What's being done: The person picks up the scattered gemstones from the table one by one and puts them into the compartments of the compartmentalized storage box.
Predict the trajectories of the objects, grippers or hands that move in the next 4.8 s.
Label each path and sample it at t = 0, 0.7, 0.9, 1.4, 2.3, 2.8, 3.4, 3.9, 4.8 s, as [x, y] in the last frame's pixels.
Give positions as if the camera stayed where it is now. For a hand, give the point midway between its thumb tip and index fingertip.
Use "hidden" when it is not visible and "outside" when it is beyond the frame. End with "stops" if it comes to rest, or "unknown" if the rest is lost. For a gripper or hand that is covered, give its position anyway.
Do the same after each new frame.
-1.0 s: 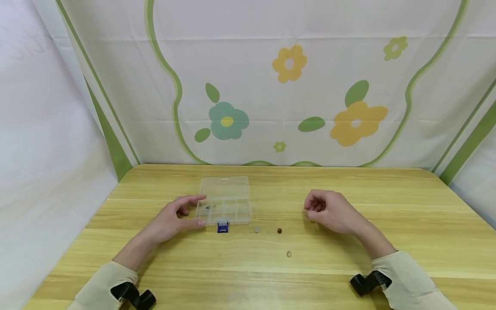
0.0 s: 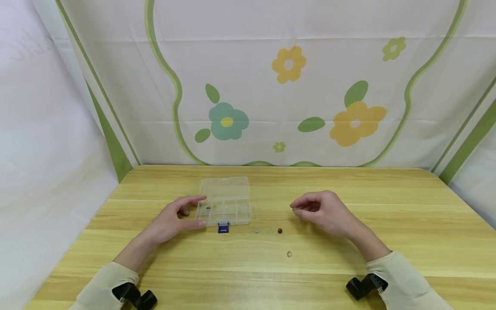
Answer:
small gray-brown gemstone: [293, 208] [274, 206] [267, 207] [253, 206] [241, 212] [240, 212] [240, 213] hidden hidden
right hand: [295, 213] [276, 209] [268, 210] [253, 209] [241, 216] stops

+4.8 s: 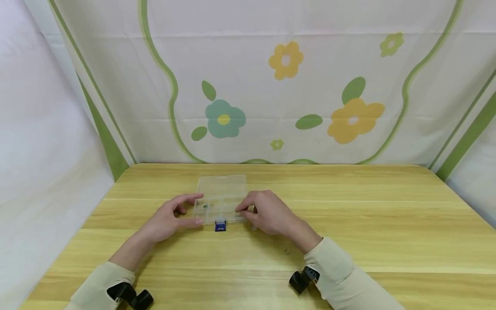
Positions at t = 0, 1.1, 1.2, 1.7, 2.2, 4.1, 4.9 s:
pale translucent gemstone: [254, 228] [254, 228] [254, 228] [253, 229] [253, 229] [251, 225] [244, 213]
right hand: [237, 215] [256, 221] [254, 226] [251, 234] [252, 233] [251, 228] [243, 217]

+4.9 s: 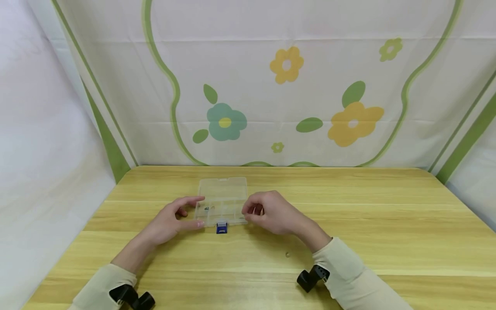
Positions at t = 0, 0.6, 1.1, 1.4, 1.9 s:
pale translucent gemstone: [245, 215] [229, 209] [221, 212] stops
right hand: [244, 219] [229, 213] [219, 215] stops

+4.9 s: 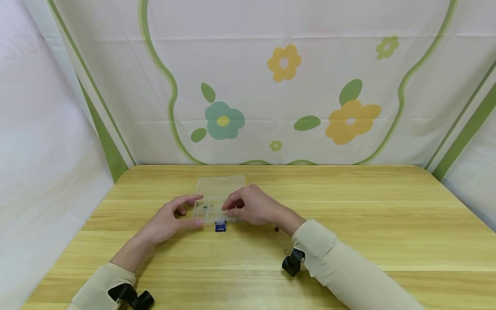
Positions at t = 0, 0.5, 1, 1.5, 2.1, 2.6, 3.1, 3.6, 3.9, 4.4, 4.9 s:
dark red gemstone: [277, 229] [277, 229] [277, 229] [277, 229] [277, 229] [276, 227] [275, 228] [275, 228] [274, 226] [269, 215] [267, 210]
right hand: [224, 215] [239, 204] [263, 213] [270, 220] [273, 231] [275, 233] [276, 232] [276, 231] [275, 229] [271, 220] [266, 214]

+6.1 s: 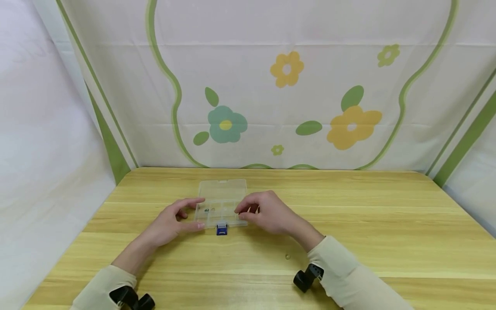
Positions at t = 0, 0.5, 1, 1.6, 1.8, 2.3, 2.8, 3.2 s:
dark red gemstone: [238, 214] [224, 217] [217, 216] [214, 215] [213, 215] [213, 215] [213, 215] [213, 219]
right hand: [237, 218] [222, 221] [215, 220] [212, 218] stops

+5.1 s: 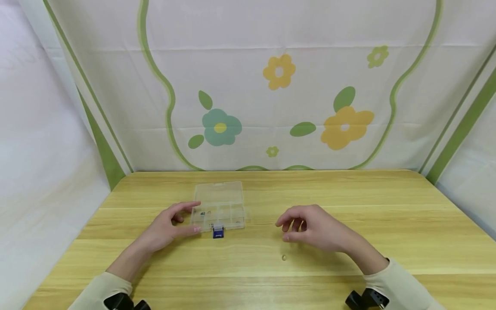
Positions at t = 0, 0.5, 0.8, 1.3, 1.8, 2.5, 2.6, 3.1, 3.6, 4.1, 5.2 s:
amber gemstone: [284, 257] [284, 257] [284, 257] [284, 259] [284, 261] [284, 261] [283, 260] [280, 248] [264, 229] [251, 222] [221, 220]
right hand: [281, 236] [283, 256] [283, 261] [286, 263] [288, 265] [286, 265] [286, 263] [282, 253] [266, 234] [251, 226] [220, 224]

